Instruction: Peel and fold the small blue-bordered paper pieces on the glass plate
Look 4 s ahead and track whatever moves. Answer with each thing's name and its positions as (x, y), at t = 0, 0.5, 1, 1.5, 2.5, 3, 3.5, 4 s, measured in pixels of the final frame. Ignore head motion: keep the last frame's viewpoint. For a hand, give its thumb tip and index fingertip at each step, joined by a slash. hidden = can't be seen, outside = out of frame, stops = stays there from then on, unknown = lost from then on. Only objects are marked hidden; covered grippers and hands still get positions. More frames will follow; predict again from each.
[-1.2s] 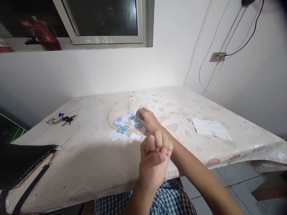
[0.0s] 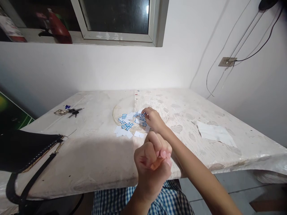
small stack of blue-bordered paper labels: hidden hidden hidden (145, 115) (140, 115) (134, 115) stops
left hand: (175, 157)/(151, 166) (169, 157)/(152, 156) (174, 161)/(157, 162) (171, 156)/(166, 165) (138, 115)/(132, 111) (135, 115)/(133, 121) stops
right hand: (147, 115)/(141, 114) (147, 116)/(141, 114) (147, 116)/(141, 114) (147, 115)/(141, 115) (142, 116)/(138, 113) (158, 125)/(150, 130) (166, 145)/(163, 161) (178, 154)/(178, 155)

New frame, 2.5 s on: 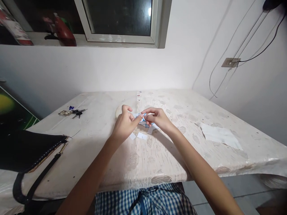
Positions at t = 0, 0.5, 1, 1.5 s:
small stack of blue-bordered paper labels: (143, 116) (137, 116) stops
left hand: (142, 116)/(135, 112) (138, 116)/(136, 122) stops
right hand: (145, 118)/(142, 114) (163, 127)/(155, 132) (172, 147)/(169, 164) (184, 157)/(184, 158)

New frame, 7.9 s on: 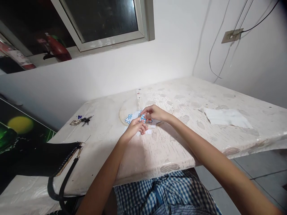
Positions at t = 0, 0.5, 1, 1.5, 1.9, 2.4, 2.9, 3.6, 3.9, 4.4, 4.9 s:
small stack of blue-bordered paper labels: (143, 118) (142, 119) (126, 113) (129, 113) (129, 114) (129, 113) (138, 117) (140, 118) (140, 117) (131, 112) (130, 113)
blue-bordered paper label: (148, 131) (148, 131) hidden hidden hidden (139, 125) (141, 111) (141, 114) (142, 112) hidden hidden
left hand: (146, 120)/(147, 122) (141, 115)/(146, 121) (125, 111)/(130, 114) (127, 111)/(133, 114) (127, 112)/(133, 114) (127, 111)/(133, 114) (137, 113)/(143, 117) (139, 114)/(146, 122) (139, 113)/(144, 120) (131, 111)/(136, 115) (129, 111)/(134, 115)
right hand: (146, 117)/(141, 116) (145, 117)/(141, 116) (145, 132)/(145, 129) (144, 134)/(142, 133) (143, 134)/(142, 133) (144, 130)/(141, 130) (142, 109)/(141, 106) (142, 114)/(141, 114) (142, 114)/(140, 110) (151, 115)/(149, 113) (150, 124)/(150, 124)

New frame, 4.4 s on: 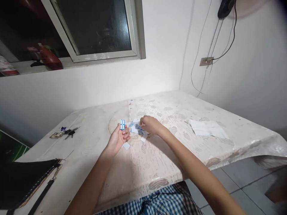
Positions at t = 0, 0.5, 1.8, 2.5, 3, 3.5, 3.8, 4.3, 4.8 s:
small stack of blue-bordered paper labels: (122, 124) (121, 125) (119, 125) (120, 127) (123, 126) (129, 129) (131, 131) stops
blue-bordered paper label: (144, 138) (144, 138) (144, 138) (137, 141) (128, 130) (131, 125) (131, 127) hidden hidden
left hand: (123, 123)/(127, 127) (120, 123)/(125, 128) (117, 124)/(122, 127) (117, 126)/(122, 129) (121, 124)/(127, 128) (128, 126)/(134, 132) (130, 127)/(135, 134) (131, 127)/(137, 137) (131, 128)/(137, 136)
right hand: (142, 127)/(140, 125) (141, 137)/(141, 137) unknown

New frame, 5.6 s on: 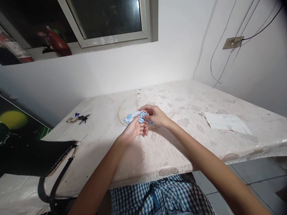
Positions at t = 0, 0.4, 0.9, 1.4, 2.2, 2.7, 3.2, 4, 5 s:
small stack of blue-bordered paper labels: (142, 118) (139, 115) (136, 115) (137, 115) (139, 118) (140, 119) (141, 117) (141, 116) (143, 115)
blue-bordered paper label: hidden hidden (149, 116) (147, 115) (141, 115) hidden hidden hidden hidden
left hand: (140, 115)/(147, 124) (136, 113)/(141, 120) (134, 113)/(139, 119) (135, 113)/(139, 119) (137, 115)/(142, 122) (139, 115)/(143, 123) (139, 114)/(142, 123) (143, 115)/(148, 123) (145, 117)/(146, 122)
right hand: (144, 117)/(138, 111) (147, 108)/(144, 104) (151, 118)/(149, 117) (149, 116)/(148, 115) (143, 114)/(142, 113) (144, 116)/(140, 117) (142, 117)/(139, 112) (144, 114)/(140, 112) (144, 117)/(140, 113)

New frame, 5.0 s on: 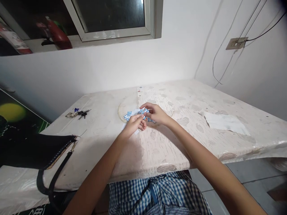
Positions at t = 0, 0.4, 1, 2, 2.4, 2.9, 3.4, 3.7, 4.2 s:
small stack of blue-bordered paper labels: (143, 112) (136, 108) (139, 110) (140, 112) (141, 113) stops
left hand: (146, 115)/(146, 120) (137, 110)/(139, 114) (139, 111)/(141, 117) (140, 113)/(142, 117) (142, 113)/(143, 119) (146, 114)/(146, 120) stops
right hand: (144, 114)/(140, 110) (156, 110)/(156, 110) (153, 113)/(150, 108) (149, 105)/(143, 105) (145, 109)/(144, 109) (147, 109)/(144, 106) (145, 111)/(142, 108) stops

